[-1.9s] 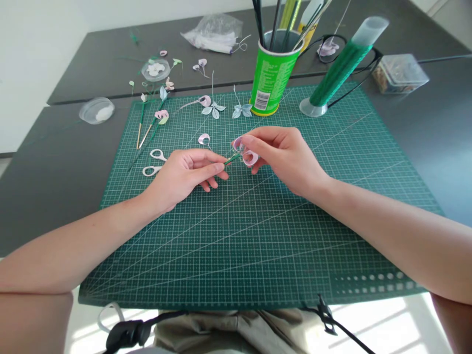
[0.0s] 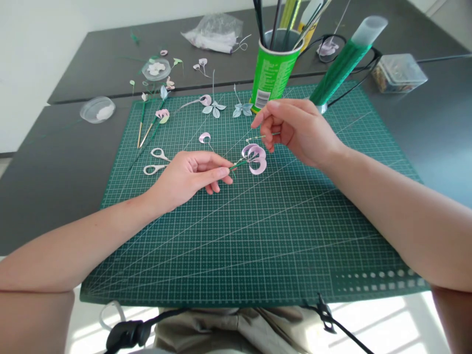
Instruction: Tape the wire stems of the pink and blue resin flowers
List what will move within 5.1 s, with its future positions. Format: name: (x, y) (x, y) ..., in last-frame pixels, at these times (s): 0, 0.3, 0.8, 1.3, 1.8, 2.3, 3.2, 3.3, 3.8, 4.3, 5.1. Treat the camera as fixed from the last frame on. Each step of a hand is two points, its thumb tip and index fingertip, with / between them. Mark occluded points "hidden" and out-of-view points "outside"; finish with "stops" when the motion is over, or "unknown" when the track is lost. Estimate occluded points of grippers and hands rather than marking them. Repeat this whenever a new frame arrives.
pink flower on green-wrapped stem: (252, 159) (252, 158) (252, 162) (253, 162) (253, 162) (254, 163) (255, 161) (255, 161) (256, 167) stops
right hand: (259, 102)/(257, 130) (247, 129)/(256, 144) (250, 143)/(252, 154) (248, 136)/(250, 148) (252, 143)/(261, 152) (254, 145)/(256, 136) (260, 153)/(258, 144) (261, 150)/(259, 142) (249, 140)/(271, 143) (264, 91)/(265, 131) (241, 155)/(256, 152)

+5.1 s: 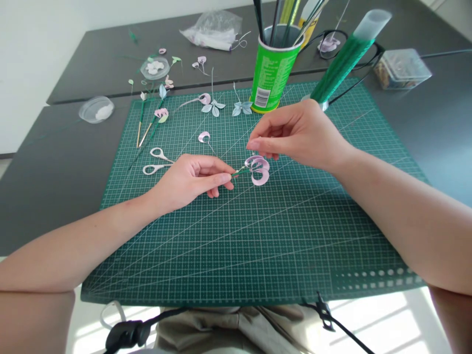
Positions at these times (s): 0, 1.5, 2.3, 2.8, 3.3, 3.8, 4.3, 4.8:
pink flower on green-wrapped stem: (255, 168) (235, 134) (258, 161) (253, 189) (256, 188) (262, 188) (264, 172) (246, 143)
left hand: (234, 178)/(236, 178) (221, 157)/(222, 151) (229, 179)/(230, 184) (232, 184)/(233, 187) (229, 184)/(234, 188) (233, 189)/(234, 192) (237, 182)/(237, 177) (233, 169)/(228, 169)
right hand: (240, 154)/(255, 151) (226, 170)/(224, 169) (239, 163)/(243, 174) (236, 162)/(244, 179) (238, 167)/(238, 179) (231, 176)/(239, 181) (234, 167)/(242, 175) (227, 174)/(229, 170)

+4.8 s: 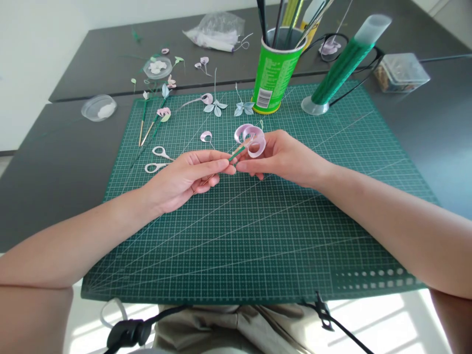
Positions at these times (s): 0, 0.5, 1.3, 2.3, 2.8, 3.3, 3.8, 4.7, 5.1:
pink flower on green-wrapped stem: (249, 142) (250, 143) (253, 147) (253, 148) (250, 146) (255, 146) (256, 154) (257, 151) (253, 148)
left hand: (236, 168)/(231, 168) (237, 167)/(231, 170) (233, 165)/(234, 171) (236, 167)/(229, 157) (228, 162)/(225, 169) (240, 162)/(225, 167) (241, 160)/(228, 168) (233, 161)/(234, 167) (238, 175)/(240, 166)
right hand: (229, 172)/(232, 169) (228, 171)/(231, 161) (228, 173)/(233, 165) (228, 171)/(232, 161) (227, 175)/(232, 165) (227, 171)/(237, 160) (228, 173)/(236, 168) (228, 168)/(234, 164) (226, 170)/(234, 155)

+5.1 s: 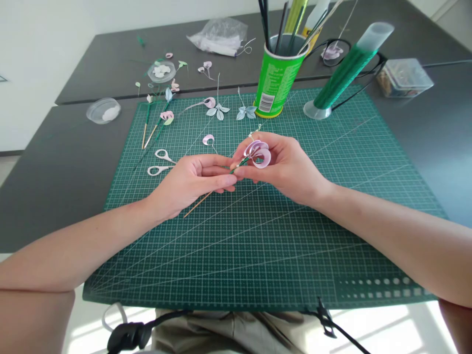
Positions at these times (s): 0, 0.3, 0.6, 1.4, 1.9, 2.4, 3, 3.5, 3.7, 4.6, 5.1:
pink flower on green-wrapped stem: (256, 154) (257, 152) (258, 149) (126, 39) (174, 102) (153, 113) (177, 111) stops
light blue flower on wire stem: (218, 110) (218, 110) (218, 110) (218, 110) (218, 110) (218, 110) (218, 110) (218, 110) (216, 116) (184, 102) (197, 113)
left hand: (240, 180)/(243, 171) (241, 170)/(242, 175) (242, 174)/(239, 177) (148, 84)/(146, 87) (172, 122)/(169, 124) (170, 129)/(173, 134) (175, 123)/(187, 118) (195, 136)/(208, 133) (194, 134)/(207, 132) (183, 106)/(193, 124) (196, 113)/(198, 132)
right hand: (229, 175)/(237, 161) (231, 174)/(245, 147) (234, 170)/(243, 136) (237, 153)/(244, 116) (238, 147)/(246, 115) (237, 150)/(239, 124) (231, 144)/(230, 130) (215, 116)/(204, 96) (210, 112)/(201, 97) (189, 144)/(177, 148) (305, 94)/(300, 100)

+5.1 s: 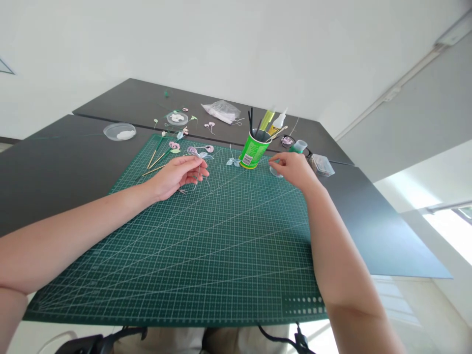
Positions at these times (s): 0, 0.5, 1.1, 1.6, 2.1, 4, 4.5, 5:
light blue flower on wire stem: (204, 156) (206, 162) (207, 162) (207, 164) (209, 174) (208, 233) (209, 233) (211, 221)
spool of green thread: (296, 150) (296, 150) (288, 159) (332, 136) (278, 135) (283, 159) stops
left hand: (208, 159)/(204, 169) (210, 164)/(208, 174) (212, 167)/(209, 176) (212, 168)/(209, 177) (214, 180)/(212, 195) (207, 241)/(194, 255) (210, 239)/(200, 255) (214, 229)/(201, 239)
right hand: (270, 162)/(267, 164) (261, 167)/(258, 169) (294, 147)/(306, 139) (353, 129)/(337, 136) (302, 129)/(292, 128) unknown

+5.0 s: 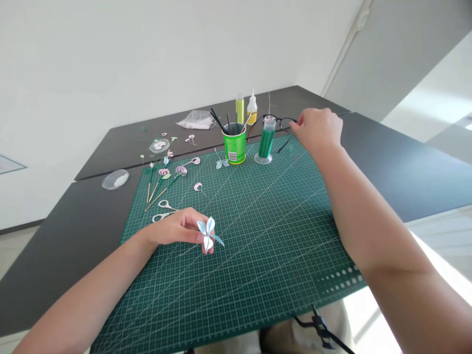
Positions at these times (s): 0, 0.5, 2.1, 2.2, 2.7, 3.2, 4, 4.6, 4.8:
light blue flower on wire stem: (209, 233) (186, 186) (190, 191) (190, 190) (196, 194) (197, 194) (198, 194) (200, 196) (201, 193)
left hand: (209, 242)/(204, 254) (192, 191)/(192, 208) (194, 197)/(194, 212) (194, 197)/(194, 212) (199, 201)/(198, 217) (201, 201)/(199, 216) (202, 201)/(199, 216) (204, 201)/(203, 216) (207, 200)/(207, 212)
right hand: (290, 127)/(300, 128) (264, 129)/(266, 119) (207, 196)/(212, 209) (208, 184)/(224, 200) (243, 139)/(255, 155) (288, 106)/(296, 128) (302, 99)/(302, 89) (248, 162)/(249, 165) (246, 193)/(243, 191)

